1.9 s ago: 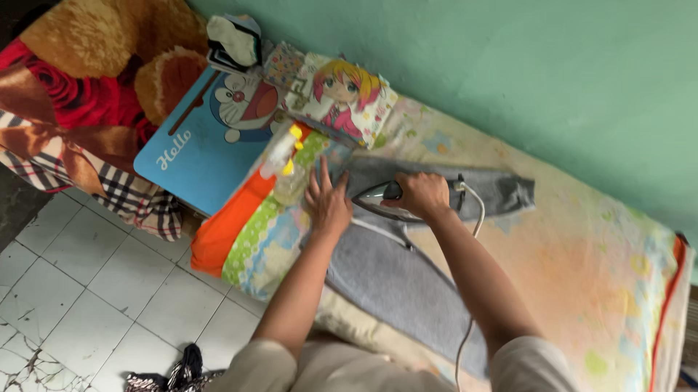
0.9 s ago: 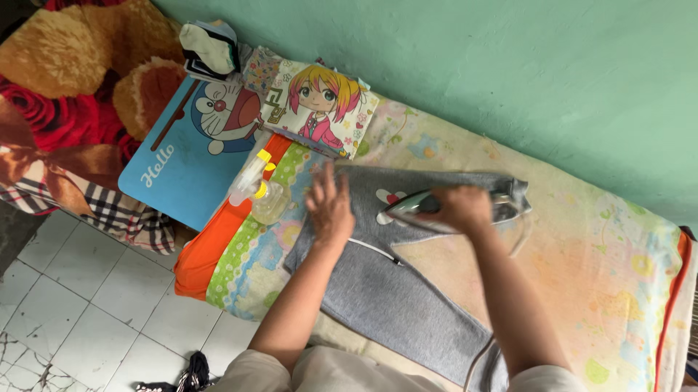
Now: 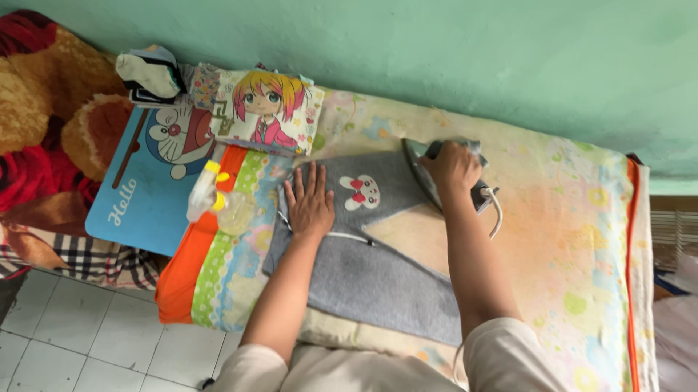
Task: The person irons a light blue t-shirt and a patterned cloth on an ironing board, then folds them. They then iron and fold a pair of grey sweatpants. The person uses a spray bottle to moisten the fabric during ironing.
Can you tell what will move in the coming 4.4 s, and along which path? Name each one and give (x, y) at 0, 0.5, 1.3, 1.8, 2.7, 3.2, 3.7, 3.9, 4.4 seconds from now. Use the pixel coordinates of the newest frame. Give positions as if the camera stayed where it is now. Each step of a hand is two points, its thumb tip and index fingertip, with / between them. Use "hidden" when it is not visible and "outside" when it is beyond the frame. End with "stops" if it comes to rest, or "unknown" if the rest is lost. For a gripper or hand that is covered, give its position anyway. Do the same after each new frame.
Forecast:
dark clothes iron: (445, 176) (538, 267) (572, 287) stops
grey sweatpants: (354, 237) (364, 253) (381, 212) (374, 184) (390, 274) (397, 271) (399, 270) (395, 265) (374, 282)
left hand: (331, 194)/(321, 167) (344, 277)/(341, 256) (294, 200)/(291, 195) (305, 173)/(297, 165) (288, 293)/(300, 283) (381, 226)/(389, 228) (376, 229)/(381, 222) (370, 218)/(376, 204) (333, 278)/(323, 243)
right hand: (422, 162)/(444, 158) (517, 252)/(547, 252) (499, 203)/(501, 196) (460, 147)/(457, 134) (501, 297)/(486, 285) (448, 286)/(454, 261) (447, 283)/(450, 255) (443, 281)/(456, 248) (343, 262)/(361, 213)

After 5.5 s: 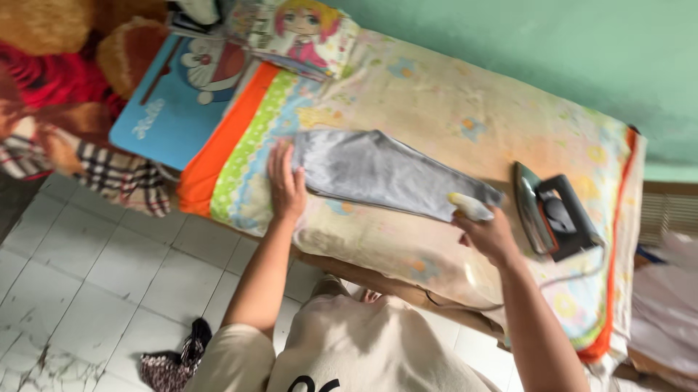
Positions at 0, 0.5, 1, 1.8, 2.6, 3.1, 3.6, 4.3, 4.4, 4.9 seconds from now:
dark clothes iron: (553, 213) (553, 213) (553, 213) (484, 175) (366, 158) (374, 159) (424, 185) (439, 174) (428, 166) (541, 168)
clear spray bottle with yellow nozzle: (472, 226) (436, 165) (354, 72) (355, 56) stops
left hand: (300, 167)/(290, 147) (422, 200)/(408, 165) (360, 95)/(345, 66) (314, 174)/(314, 151) (296, 180)/(304, 145) (300, 179)/(303, 141) (302, 179)/(304, 141) (312, 176)/(313, 140) (348, 168)/(350, 136) (417, 196)/(412, 158)
right hand: (453, 218)/(454, 217) (420, 136)/(427, 132) (386, 147)/(404, 121) (457, 157)/(482, 145) (328, 158)/(344, 145) (341, 155)/(361, 147) (395, 183)/(416, 174) (406, 167)/(426, 158) (395, 160)/(413, 148) (504, 158)/(526, 142)

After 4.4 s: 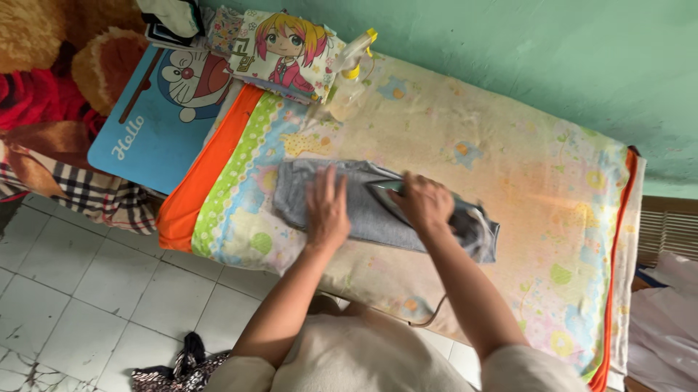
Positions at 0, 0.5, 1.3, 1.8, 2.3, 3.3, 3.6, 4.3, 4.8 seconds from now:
dark clothes iron: (423, 207) (544, 210) (560, 219) (560, 219) (462, 232) (535, 271) (528, 267) stops
grey sweatpants: (369, 211) (369, 211) (360, 194) (351, 197) (351, 187) (353, 193) (357, 192) (341, 189) (398, 205)
left hand: (340, 200)/(342, 168) (412, 230)/(408, 191) (399, 190)/(405, 184) (388, 214)/(383, 201) (384, 213)/(383, 212) (409, 251)/(395, 209) (406, 255)/(388, 209) (330, 206)/(338, 205) (376, 204)/(369, 208)
right hand: (389, 193)/(409, 181) (505, 192)/(529, 176) (421, 221)/(442, 209) (481, 191)/(509, 166) (429, 209)/(455, 207) (493, 222)/(515, 215) (422, 210)/(427, 211) (357, 162)/(369, 162) (423, 210)/(443, 198)

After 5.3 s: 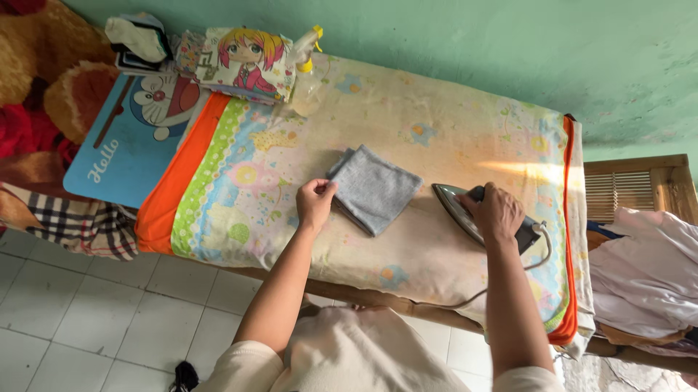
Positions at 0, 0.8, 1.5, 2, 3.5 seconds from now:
dark clothes iron: (486, 218) (370, 186) (446, 226) (498, 235) (397, 185)
grey sweatpants: (374, 189) (357, 187) (371, 189) (382, 188) (386, 176)
left hand: (335, 182)/(331, 184) (325, 180)/(316, 180) (326, 182)/(326, 173) (357, 195)/(358, 173) (351, 214)/(348, 217)
right hand: (460, 197)/(487, 195) (349, 179)/(372, 170) (425, 207)/(450, 203) (396, 195)/(398, 201) (370, 172)/(389, 166)

